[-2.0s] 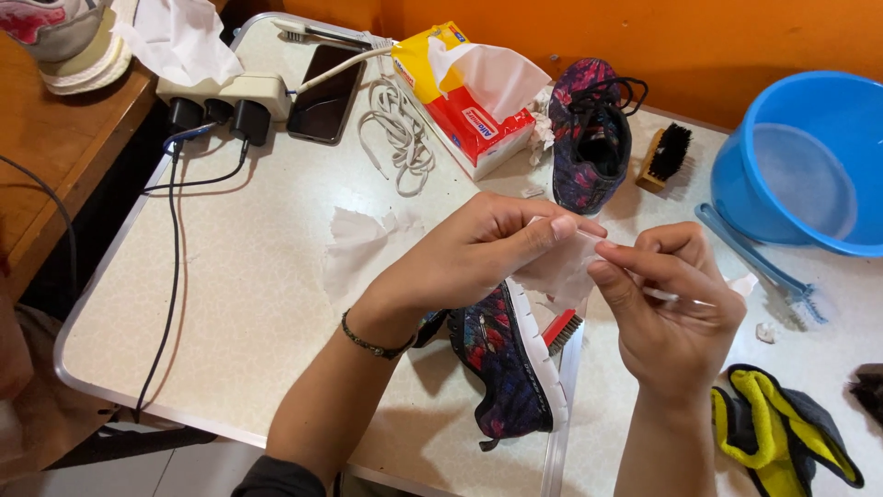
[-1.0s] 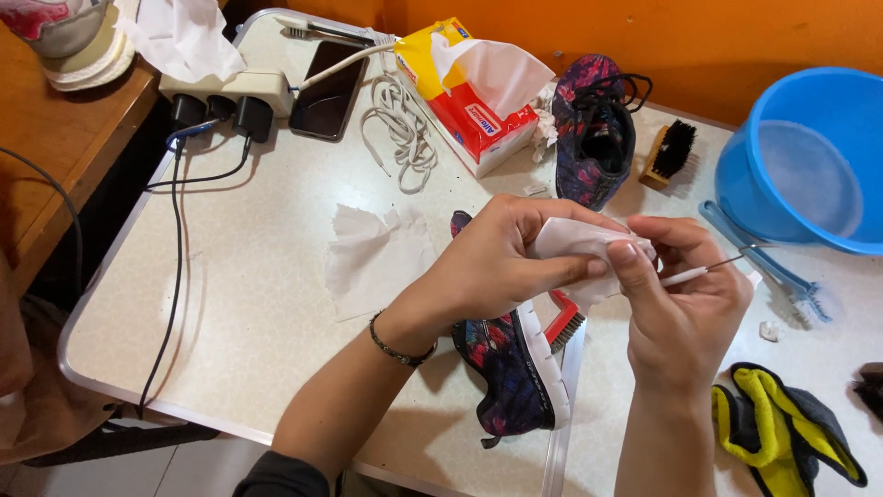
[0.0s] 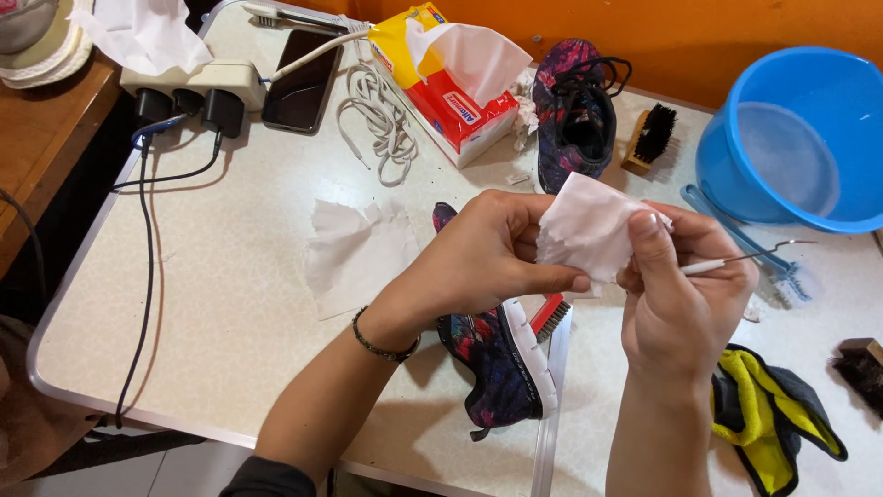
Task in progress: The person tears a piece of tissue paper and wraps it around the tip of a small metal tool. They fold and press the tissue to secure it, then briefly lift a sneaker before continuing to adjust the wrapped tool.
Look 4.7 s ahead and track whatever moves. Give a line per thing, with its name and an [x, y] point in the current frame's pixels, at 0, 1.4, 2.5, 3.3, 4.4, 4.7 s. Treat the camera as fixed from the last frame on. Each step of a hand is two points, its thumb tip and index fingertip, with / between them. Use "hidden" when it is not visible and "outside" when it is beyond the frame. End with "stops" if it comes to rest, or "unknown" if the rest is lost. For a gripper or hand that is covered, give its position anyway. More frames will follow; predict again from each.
small piece of white tissue: [593, 229] [586, 201] [592, 234] [576, 247] [570, 219] [580, 224]
metal pick tool with white handle: [693, 269] [643, 270] [670, 259] [664, 270] [650, 261] [678, 255]
left hand: [588, 289]/[600, 247] [590, 221]/[581, 171] [563, 242]/[604, 197] [595, 249]/[573, 233] [575, 209]/[563, 200] [572, 215]/[553, 185]
right hand: [645, 215]/[642, 215] [590, 217]/[616, 217] [618, 236]/[620, 231] [606, 247]/[623, 198] [581, 242]/[588, 229] [627, 227]/[622, 228]

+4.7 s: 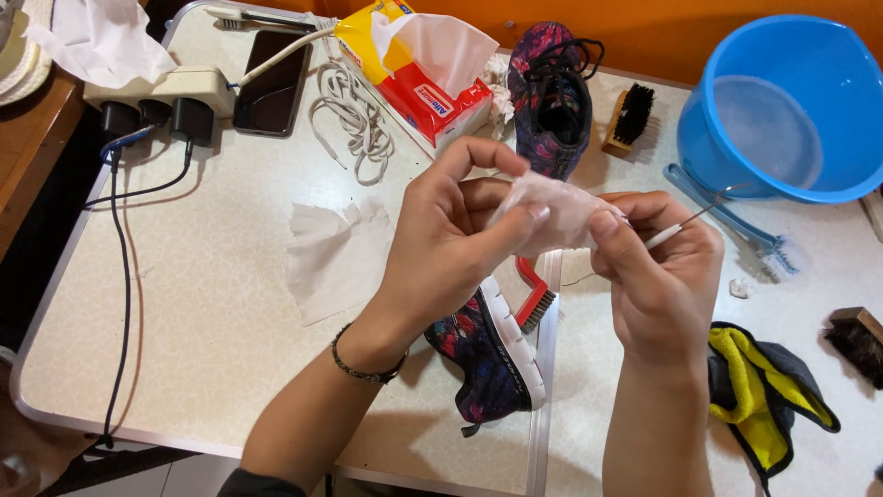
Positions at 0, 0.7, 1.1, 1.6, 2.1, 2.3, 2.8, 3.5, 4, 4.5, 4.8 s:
small piece of white tissue: [555, 215] [573, 230] [574, 234] [573, 234] [594, 235] [600, 238] [579, 226] [601, 233] [603, 232] [581, 252] [566, 253]
metal pick tool with white handle: [657, 240] [664, 247] [660, 249] [658, 239] [659, 250] [657, 260] [679, 251] [684, 246] [687, 242] [625, 255] [629, 256]
left hand: [543, 208]/[523, 177] [552, 223]/[563, 198] [529, 205]/[534, 217] [541, 206]/[542, 176] [551, 236]/[569, 216] [559, 247]/[581, 237] [558, 241]/[549, 167] [552, 234]/[558, 215] [553, 226]/[558, 226] [538, 237]/[541, 241] [536, 241]/[539, 245]
right hand: [604, 215]/[600, 216] [603, 236]/[614, 224] [600, 253]/[611, 248] [621, 265]/[609, 250] [595, 284]/[652, 147] [569, 252]/[594, 219] [610, 231]/[618, 220] [600, 235]/[608, 220] [602, 236]/[612, 222] [545, 271]/[551, 230] [556, 271]/[557, 241]

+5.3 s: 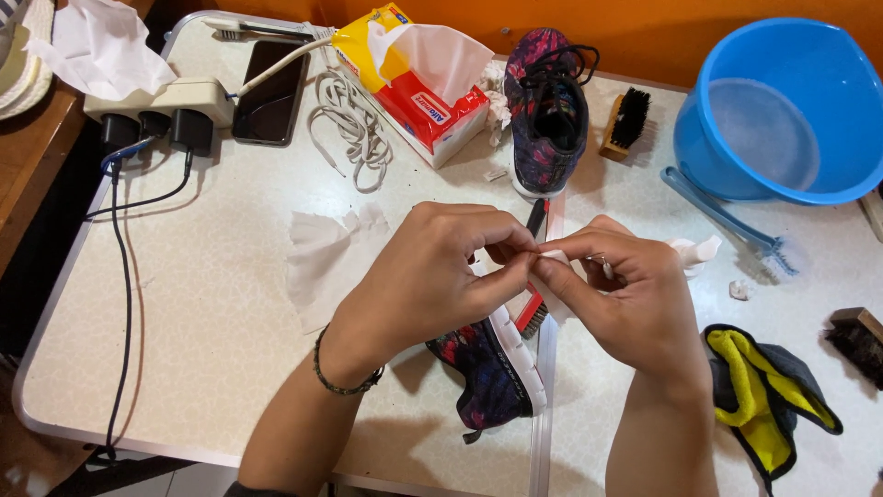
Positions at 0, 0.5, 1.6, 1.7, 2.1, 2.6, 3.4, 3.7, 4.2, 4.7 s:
small piece of white tissue: [555, 279] [561, 278] [566, 256] [559, 255] [558, 267] [579, 240] [566, 217] [578, 212] [585, 228] [578, 248]
metal pick tool with white handle: [607, 269] [614, 266] [632, 269] [631, 271] [648, 266] [668, 262] [647, 275] [657, 277] [666, 280] [670, 277]
left hand: [530, 259]/[529, 260] [532, 254]/[525, 259] [568, 289]/[557, 224] [572, 280]/[544, 233] [561, 261]/[541, 238] [592, 300]/[587, 267] [557, 268]/[580, 218] [563, 266]/[585, 222] [561, 238]/[578, 207] [578, 265]/[575, 233]
right hand: [538, 268]/[533, 251] [548, 258]/[547, 266] [560, 252]/[559, 243] [557, 256]/[558, 233] [583, 238]/[574, 223] [609, 217]/[599, 203] [569, 266]/[577, 239] [570, 254]/[590, 235] [572, 256]/[599, 237] [589, 261]/[609, 240]

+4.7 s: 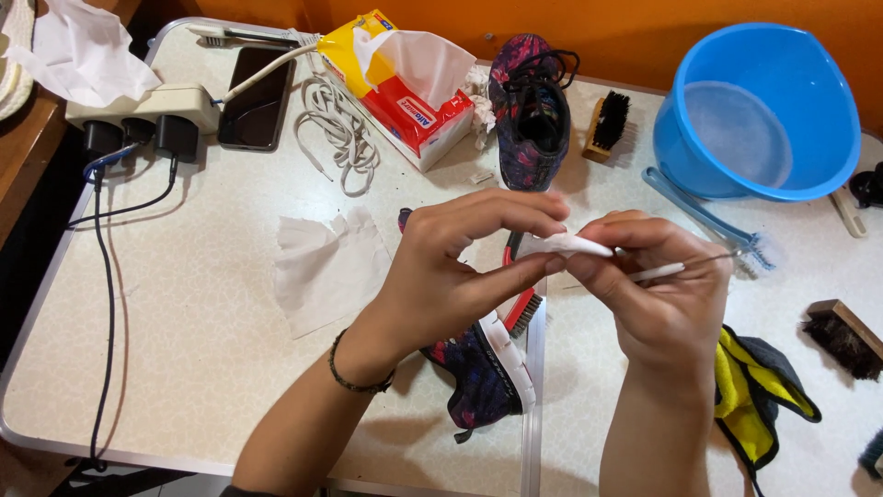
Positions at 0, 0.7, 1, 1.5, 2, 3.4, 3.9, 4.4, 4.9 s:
small piece of white tissue: [563, 247] [549, 225] [552, 235] [558, 232] [552, 237] [568, 224] [550, 251] [542, 271] [553, 252]
metal pick tool with white handle: [651, 273] [635, 266] [631, 265] [637, 264] [636, 262] [645, 257] [631, 273] [626, 274] [636, 274]
left hand: [563, 264]/[558, 233] [547, 240]/[522, 158] [549, 242]/[547, 231] [535, 227]/[534, 225] [533, 224]/[537, 206] [559, 250]/[576, 237] [559, 253]/[558, 227] [548, 251]/[546, 253] [543, 239]/[547, 243]
right hand: [574, 260]/[592, 239] [552, 253]/[586, 252] [560, 254]/[600, 230] [567, 254]/[597, 218] [560, 252]/[584, 222] [589, 226]/[580, 222] [568, 245]/[568, 246] [559, 251]/[558, 254] [559, 258]/[559, 235]

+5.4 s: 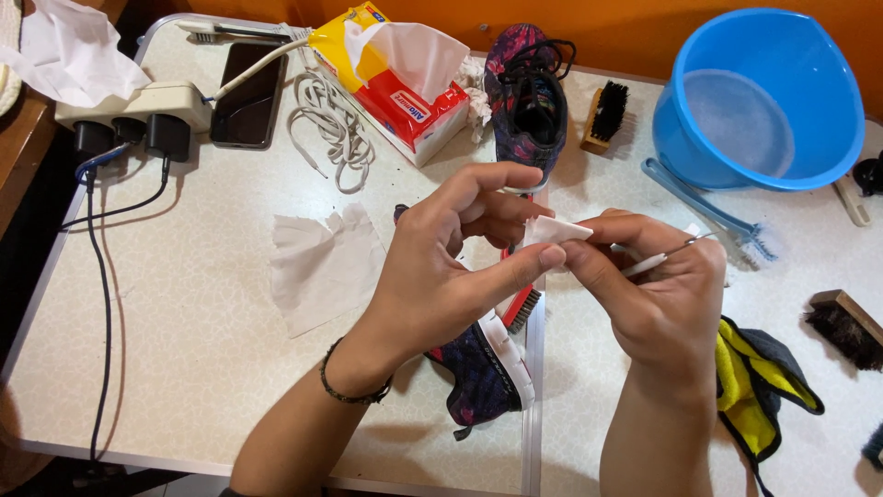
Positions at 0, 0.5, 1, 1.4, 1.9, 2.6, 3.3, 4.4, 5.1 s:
small piece of white tissue: [555, 232] [552, 244] [529, 233] [508, 201] [514, 210] [526, 222] [532, 222] stops
metal pick tool with white handle: [642, 265] [638, 272] [623, 266] [569, 242] [566, 238] [574, 239] [565, 245] [571, 241] [579, 240]
left hand: [558, 256]/[539, 180] [557, 262]/[551, 232] [535, 227]/[542, 223] [512, 200]/[508, 179] [522, 214]/[519, 194] [540, 250]/[531, 210] [523, 229]/[517, 203] [538, 258]/[533, 200] [533, 230]/[546, 214]
right hand: [562, 247]/[574, 243] [558, 254]/[562, 245] [540, 260]/[554, 239] [578, 247]/[553, 238] [577, 247]/[567, 228] [579, 242]/[575, 224] [569, 243]/[566, 229] [575, 239]/[576, 229] [590, 238]/[582, 229]

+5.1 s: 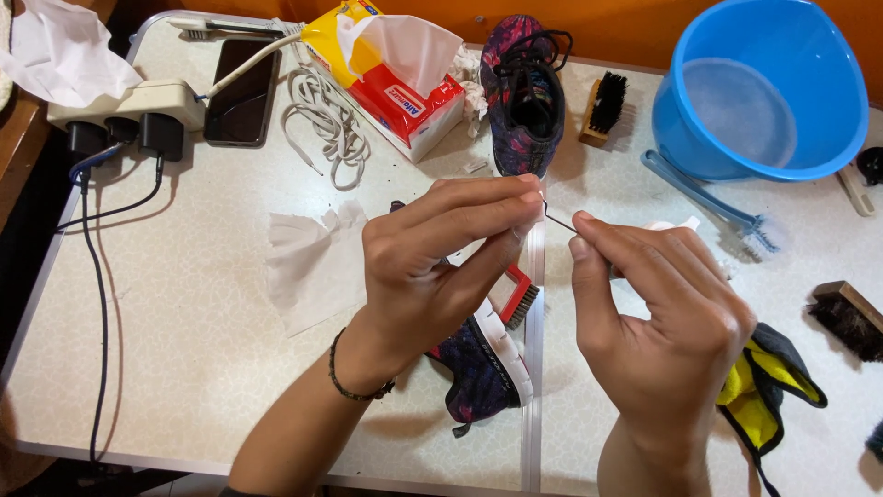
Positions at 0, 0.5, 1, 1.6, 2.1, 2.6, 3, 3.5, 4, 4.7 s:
small piece of white tissue: [527, 218] [522, 223] [512, 219] [519, 222] [513, 228] [527, 229] [531, 223] [543, 243] [553, 237] [557, 240]
metal pick tool with white handle: [573, 231] [565, 237] [550, 237] [549, 234] [545, 226] [567, 242] [610, 276] [603, 274] [603, 278] hidden
left hand: [525, 221]/[538, 204] [523, 229]/[522, 215] [522, 227]/[513, 204] [525, 227]/[516, 209] [513, 210]/[520, 200] [519, 232]/[531, 205] [518, 224]/[533, 218] [525, 243]/[543, 231] [538, 240]/[542, 234] [538, 254]/[533, 252]
right hand: [584, 228]/[576, 220] [572, 232]/[569, 228] [557, 237]/[558, 242] [566, 232]/[553, 238] [560, 218]/[553, 230] [560, 243]/[567, 237] [566, 251]/[569, 246] [558, 246]/[552, 223] [562, 251]/[563, 256] [557, 254]/[550, 241]

